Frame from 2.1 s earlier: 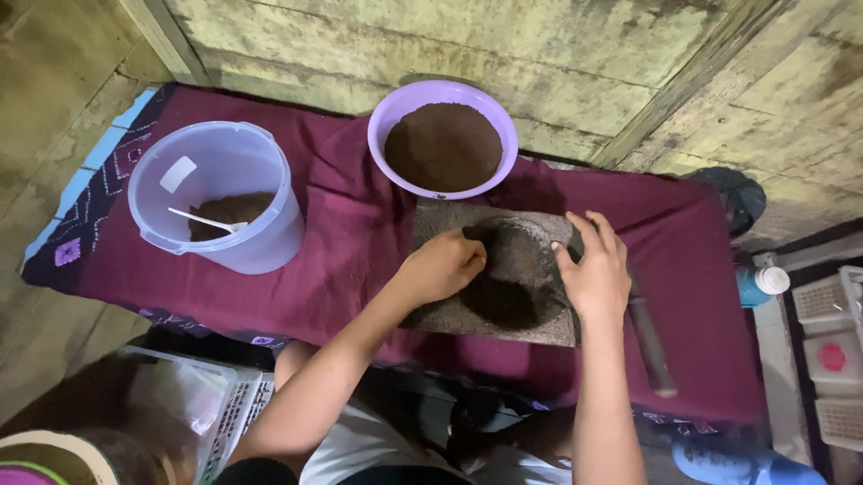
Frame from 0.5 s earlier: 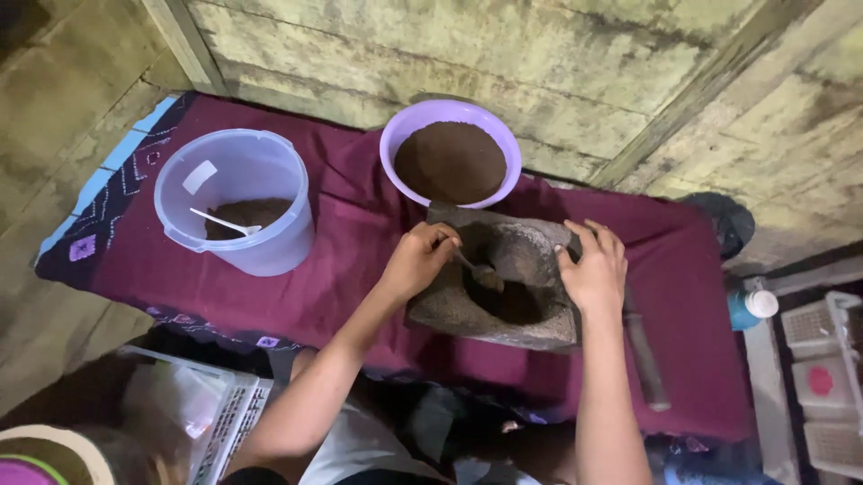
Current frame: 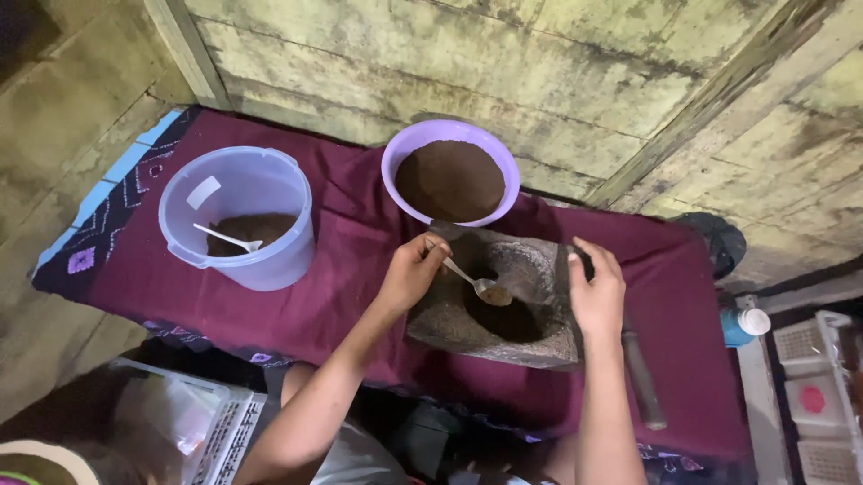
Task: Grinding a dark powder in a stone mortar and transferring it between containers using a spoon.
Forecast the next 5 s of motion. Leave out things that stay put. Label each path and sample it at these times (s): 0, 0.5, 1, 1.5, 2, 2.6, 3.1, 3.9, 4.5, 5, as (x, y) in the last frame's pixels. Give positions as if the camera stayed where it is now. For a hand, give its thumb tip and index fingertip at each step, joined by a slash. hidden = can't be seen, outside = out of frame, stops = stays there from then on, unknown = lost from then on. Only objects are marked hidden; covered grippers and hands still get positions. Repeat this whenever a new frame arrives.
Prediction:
metal spoon: (467, 278) (482, 259) (488, 240) (459, 145) (429, 155) (423, 172) (430, 190) (438, 197) (433, 190) (414, 182)
left hand: (446, 247)/(450, 255) (445, 218)/(453, 232) (458, 198)/(464, 215) (430, 110)/(437, 123) (405, 135)/(411, 143) (411, 171)/(419, 168) (416, 176)/(417, 181) (429, 189)/(430, 192) (416, 179)/(416, 181) (405, 176)/(406, 174)
right hand: (575, 256)/(577, 238) (563, 270)/(536, 249) (541, 245)/(513, 225) (527, 166)/(497, 150) (505, 158)/(492, 162) (479, 159)/(476, 159) (493, 189)/(493, 192) (499, 188)/(496, 191) (500, 188)/(496, 189) (508, 169)/(502, 164)

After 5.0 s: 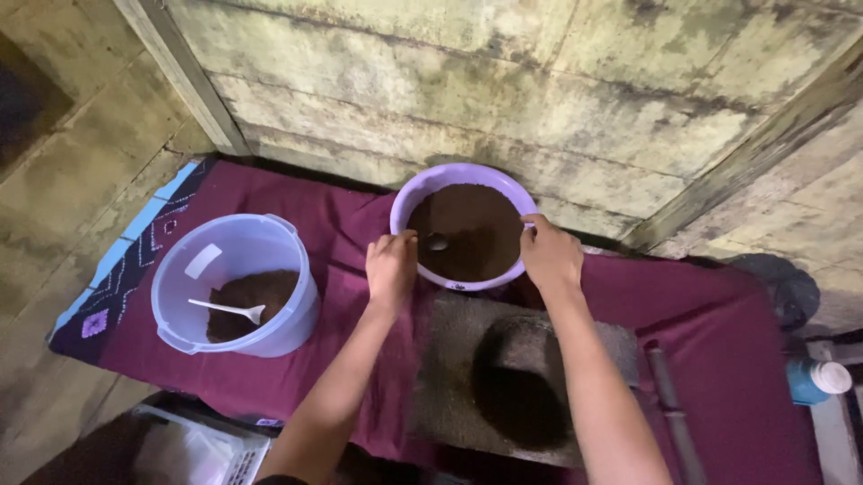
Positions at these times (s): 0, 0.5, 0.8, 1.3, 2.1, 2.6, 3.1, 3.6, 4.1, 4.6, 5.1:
metal spoon: (422, 244) (470, 288) (505, 374) (506, 385) (507, 406) (506, 407) hidden hidden hidden hidden hidden
left hand: (412, 238)/(413, 235) (416, 268)/(426, 276) (496, 352)/(493, 354) (504, 374)/(499, 379) (501, 389)/(499, 388) (492, 395)/(495, 396) (503, 397)/(503, 398) (505, 388)/(504, 381) (509, 391)/(510, 388) (506, 390)/(505, 392) (507, 385)/(506, 383)
right hand: (525, 234)/(518, 225) (581, 300)/(568, 283) (583, 329)/(574, 308) (591, 349)/(571, 332) (581, 364)/(573, 346) (579, 372)/(575, 353) (577, 372)/(574, 352) (579, 369)/(576, 349) (576, 360)/(576, 340) stops

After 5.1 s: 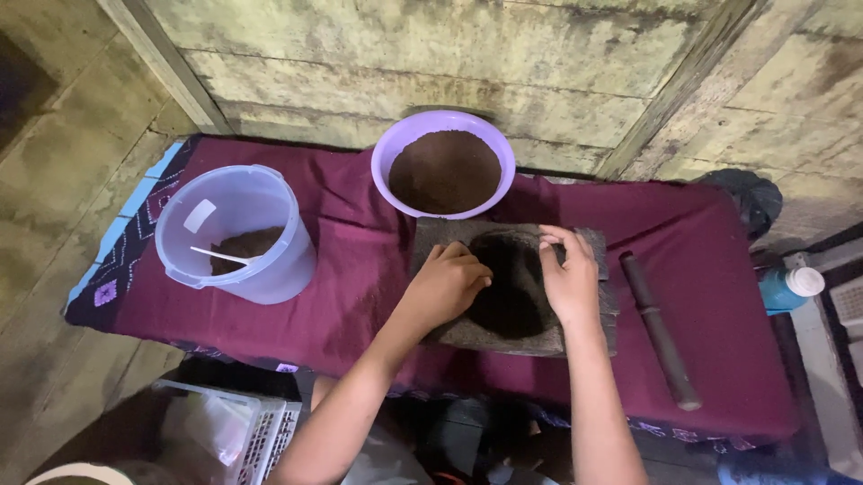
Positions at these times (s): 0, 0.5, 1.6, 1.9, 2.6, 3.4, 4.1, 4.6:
metal spoon: hidden (482, 288) (482, 275) (485, 268) (468, 211) (426, 130) (409, 151) (413, 164)
left hand: (487, 280)/(487, 280) (476, 255)/(478, 270) (468, 248)/(473, 252) (448, 229)/(460, 238) (422, 175)/(438, 186) (381, 110)/(391, 116) (379, 142)/(388, 142) (399, 170)/(406, 160)
right hand: (546, 245)/(541, 230) (546, 245)/(542, 229) (548, 242)/(542, 227) (548, 239)/(541, 224) (544, 219)/(514, 198) (495, 140)/(469, 127) (469, 148)/(477, 150) (465, 166)/(472, 162)

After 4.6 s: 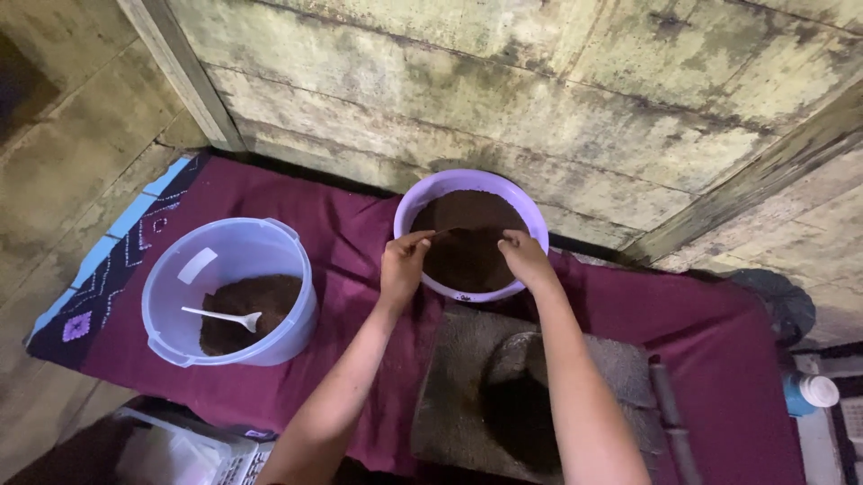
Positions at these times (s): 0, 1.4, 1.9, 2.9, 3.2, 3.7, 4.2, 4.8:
metal spoon: (442, 236) hidden hidden hidden hidden hidden (521, 443) hidden
left hand: (426, 241)/(435, 231) (522, 427)/(516, 422) (522, 448)/(520, 451) (525, 457)/(515, 460) (535, 462)/(537, 456) (496, 430)/(493, 430) (509, 422)/(510, 422) (506, 422)/(504, 427)
right hand: (497, 244)/(502, 236) (615, 365)/(604, 341) (615, 383)/(604, 362) stops

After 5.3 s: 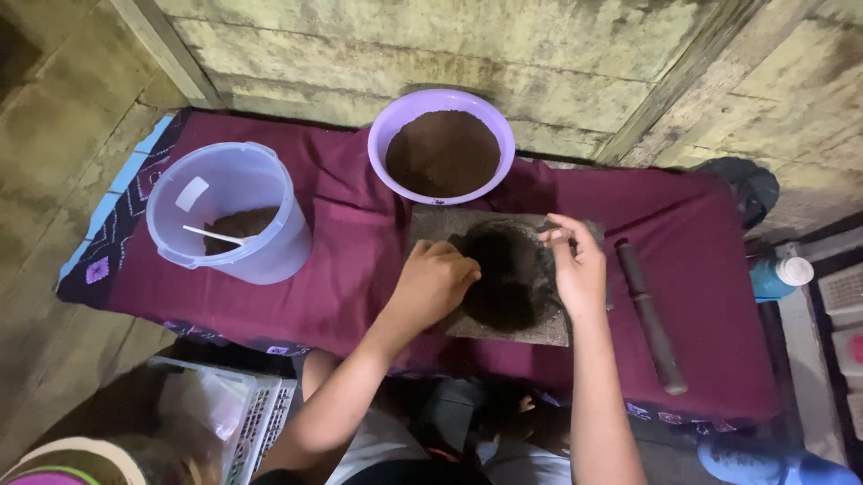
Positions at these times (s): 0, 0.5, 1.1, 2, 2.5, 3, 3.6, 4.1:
metal spoon: hidden hidden (467, 284) (474, 260) (463, 248) (470, 231) (452, 151) (423, 103)
left hand: (475, 271)/(476, 273) (468, 264)/(460, 278) (460, 262)/(463, 268) (438, 221)/(446, 236) (431, 213)/(442, 228) (426, 189)/(442, 206) (405, 114)/(419, 127) (377, 73)/(391, 84)
right hand: (559, 234)/(548, 218) (556, 235)/(546, 219) (553, 233)/(545, 215) (552, 233)/(539, 219) (544, 232)/(531, 223) (558, 222)/(546, 205) (507, 165)/(481, 157) (488, 126)/(468, 121)

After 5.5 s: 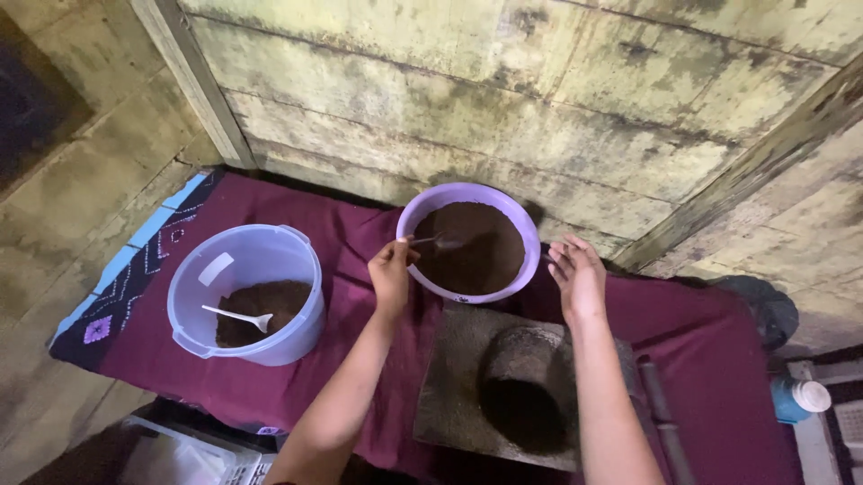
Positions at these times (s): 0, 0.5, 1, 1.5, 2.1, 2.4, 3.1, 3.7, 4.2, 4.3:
metal spoon: (427, 240) (477, 321) (498, 363) (520, 409) (527, 428) hidden hidden (512, 431) (513, 416) (511, 407)
left hand: (403, 238)/(411, 237) (433, 294)/(451, 297) (526, 396)/(522, 387) (517, 405)/(509, 407) (527, 438)/(520, 437) (526, 422)/(518, 424) (516, 426)/(509, 429) (510, 425)/(506, 435) (494, 388)/(499, 406) (491, 380)/(496, 394)
right hand: (570, 248)/(567, 237) (586, 311)/(578, 298) (601, 341)/(586, 327) (606, 355)/(590, 348) (608, 358)/(593, 351) (606, 358)/(589, 352) (594, 355)/(589, 348) (589, 349)/(590, 341) (599, 342)/(590, 334) (599, 341)/(591, 330)

